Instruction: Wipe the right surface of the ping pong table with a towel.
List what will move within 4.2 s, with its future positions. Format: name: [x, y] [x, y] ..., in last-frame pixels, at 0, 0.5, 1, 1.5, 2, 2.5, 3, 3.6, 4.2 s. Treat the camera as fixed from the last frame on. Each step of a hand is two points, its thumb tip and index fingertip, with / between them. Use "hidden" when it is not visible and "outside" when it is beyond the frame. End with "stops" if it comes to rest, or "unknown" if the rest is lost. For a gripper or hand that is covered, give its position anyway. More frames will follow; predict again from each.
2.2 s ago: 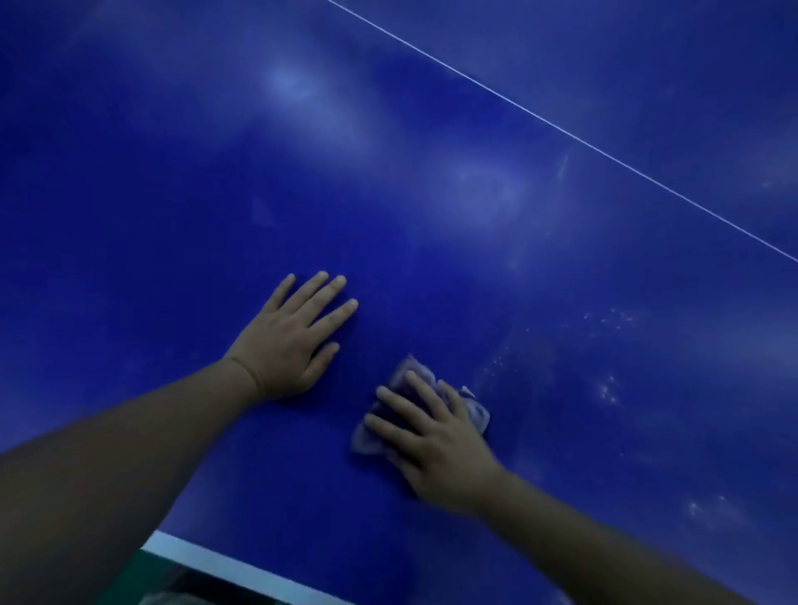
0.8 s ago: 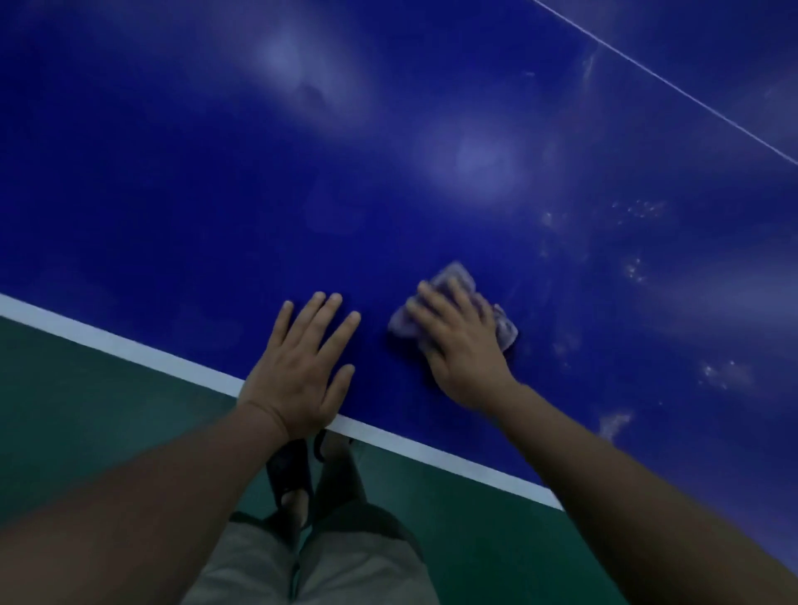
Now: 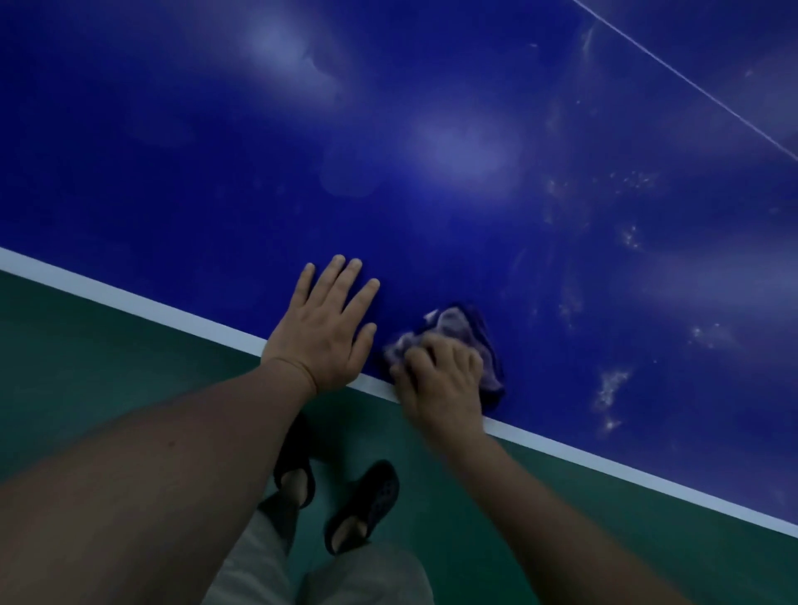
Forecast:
purple and gray towel: [449, 353] [437, 387] [462, 400] [509, 372] [518, 334] [532, 289] [525, 222] [557, 133] [564, 37]
left hand: [371, 322]/[368, 275] [369, 319]/[368, 278] [374, 325]/[373, 282] [374, 328]/[370, 283] [406, 297]/[386, 269] [448, 200]/[437, 176] [478, 106]/[469, 92] [509, 63]/[499, 40] [508, 54]/[497, 33]
right hand: [398, 364]/[412, 361] [381, 395]/[394, 388] [415, 384]/[430, 384] [474, 340]/[485, 351] [483, 312]/[488, 319] [496, 268]/[503, 277] [491, 190]/[495, 204] [528, 101]/[531, 119] outside/[540, 7]

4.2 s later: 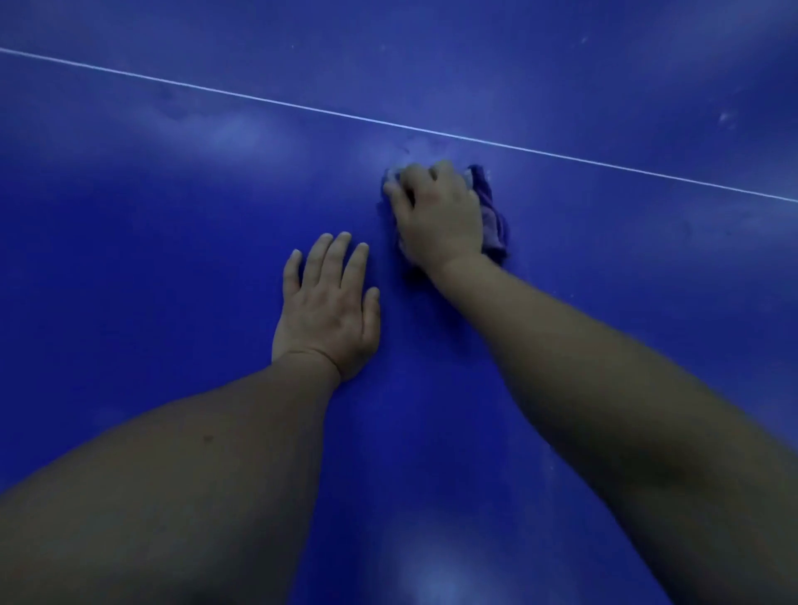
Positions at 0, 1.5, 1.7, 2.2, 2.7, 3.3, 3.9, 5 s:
purple and gray towel: [448, 216] [528, 207] [512, 253] [508, 194] [537, 184] [430, 172] [535, 252] [576, 196]
right hand: [390, 180]/[405, 182] [500, 159]/[510, 164] [469, 215]/[483, 220] [471, 152]/[480, 170] [521, 142]/[524, 153] [400, 123]/[407, 129] [499, 218]/[511, 222] [544, 155]/[547, 167]

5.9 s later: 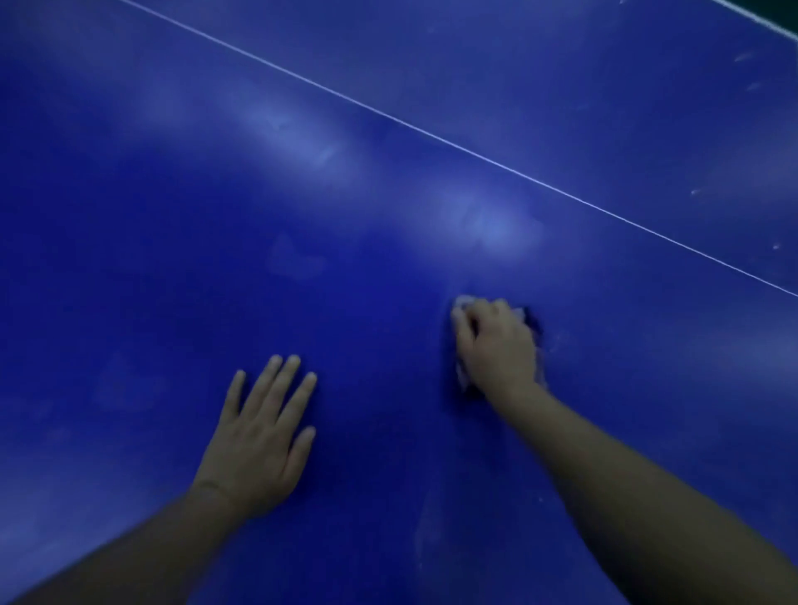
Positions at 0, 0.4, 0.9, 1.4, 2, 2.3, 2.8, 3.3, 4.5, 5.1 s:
purple and gray towel: [496, 346] [443, 513] [422, 564] outside outside outside outside outside [491, 567] [487, 481]
left hand: [310, 421]/[306, 380] [302, 433]/[303, 386] [304, 444]/[305, 394] [263, 596]/[274, 525] [262, 599]/[274, 518] [263, 602]/[274, 519] [265, 590]/[273, 517] [269, 589]/[274, 518] [389, 477]/[375, 433] [395, 484]/[386, 431]
right hand: [460, 310]/[472, 320] [388, 490]/[405, 503] [368, 528]/[383, 538] [333, 602]/[348, 604] outside outside outside outside [462, 536]/[467, 529] [461, 456]/[467, 450]

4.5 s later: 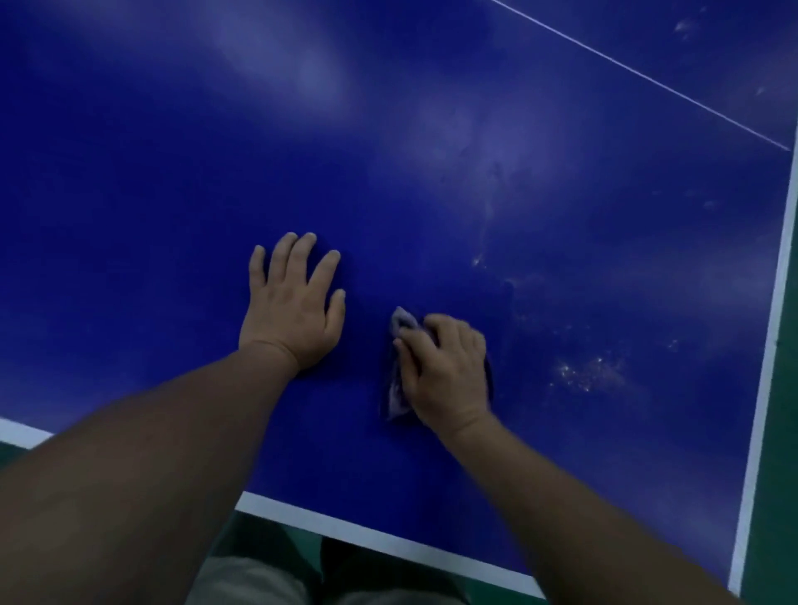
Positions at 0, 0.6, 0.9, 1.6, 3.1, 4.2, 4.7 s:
purple and gray towel: [433, 365] [432, 294] [457, 201] [438, 182] [552, 44] [535, 56] [565, 75]
left hand: [336, 291]/[325, 256] [342, 295]/[335, 254] [345, 261]/[340, 239] [397, 107]/[383, 80] [498, 77]/[469, 61] [505, 77]/[467, 63] [507, 80]/[467, 65]
right hand: [406, 339]/[413, 338] [407, 269]/[415, 270] [441, 175]/[448, 183] [425, 150]/[432, 159] [540, 0]/[541, 10] [526, 10]/[528, 18] [557, 35]/[560, 36]

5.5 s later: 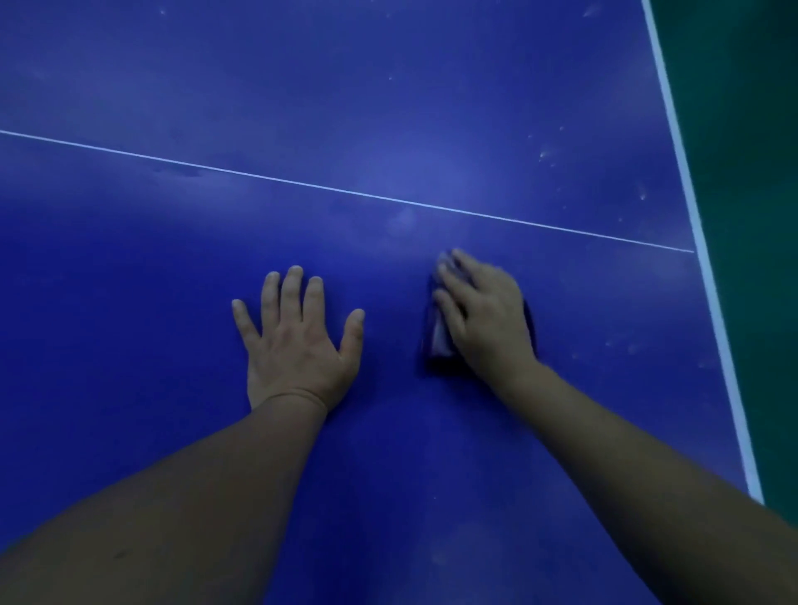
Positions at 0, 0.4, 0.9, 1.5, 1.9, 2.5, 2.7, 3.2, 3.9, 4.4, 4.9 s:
purple and gray towel: [474, 314] [487, 292] [454, 377] outside [481, 466] outside outside outside outside outside outside
left hand: [355, 311]/[311, 278] [354, 314]/[312, 278] [350, 319]/[317, 277] outside/[322, 539] outside/[323, 591] outside outside outside outside outside outside
right hand: [447, 289]/[449, 267] [457, 262]/[456, 247] [416, 349]/[407, 332] [423, 604]/[406, 572] [450, 441]/[442, 412] outside/[425, 573] outside outside outside outside outside

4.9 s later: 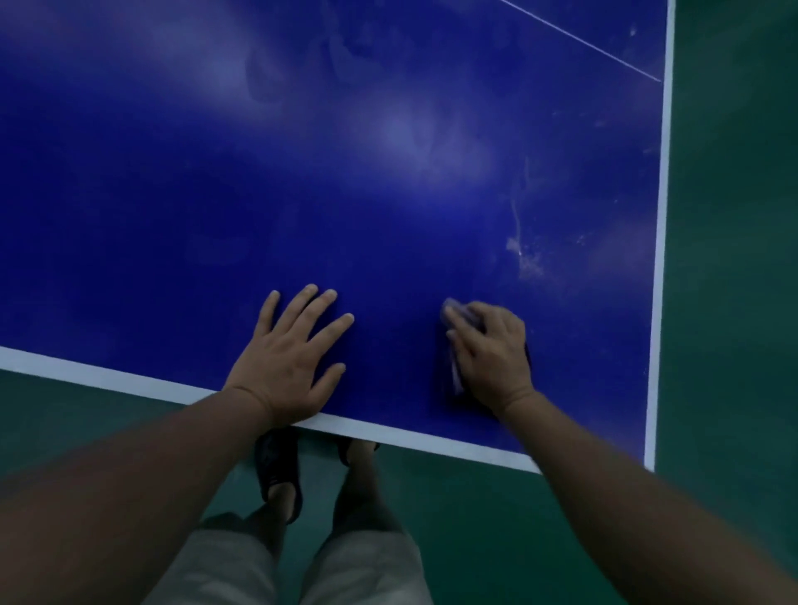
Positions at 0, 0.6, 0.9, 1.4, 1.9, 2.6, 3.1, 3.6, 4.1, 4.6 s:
purple and gray towel: [483, 353] [512, 223] [509, 219] [526, 126] [543, 76] [532, 55] [565, 80] [575, 98] [575, 127] [564, 154]
left hand: [340, 362]/[343, 314] [440, 196]/[427, 167] [440, 192]/[426, 168] [441, 197]/[425, 172] [483, 97]/[468, 65] [486, 87]/[467, 66] [485, 86]/[468, 60] [485, 88]/[467, 68] [488, 92]/[468, 67] [494, 99]/[469, 76]
right hand: [456, 325]/[453, 304] [490, 202]/[491, 183] [491, 198]/[493, 175] [513, 107]/[515, 94] [532, 47]/[531, 41] [522, 30]/[523, 26] [556, 58]/[557, 45] [563, 78]/[560, 66] [557, 111]/[548, 99] [545, 136]/[533, 127]

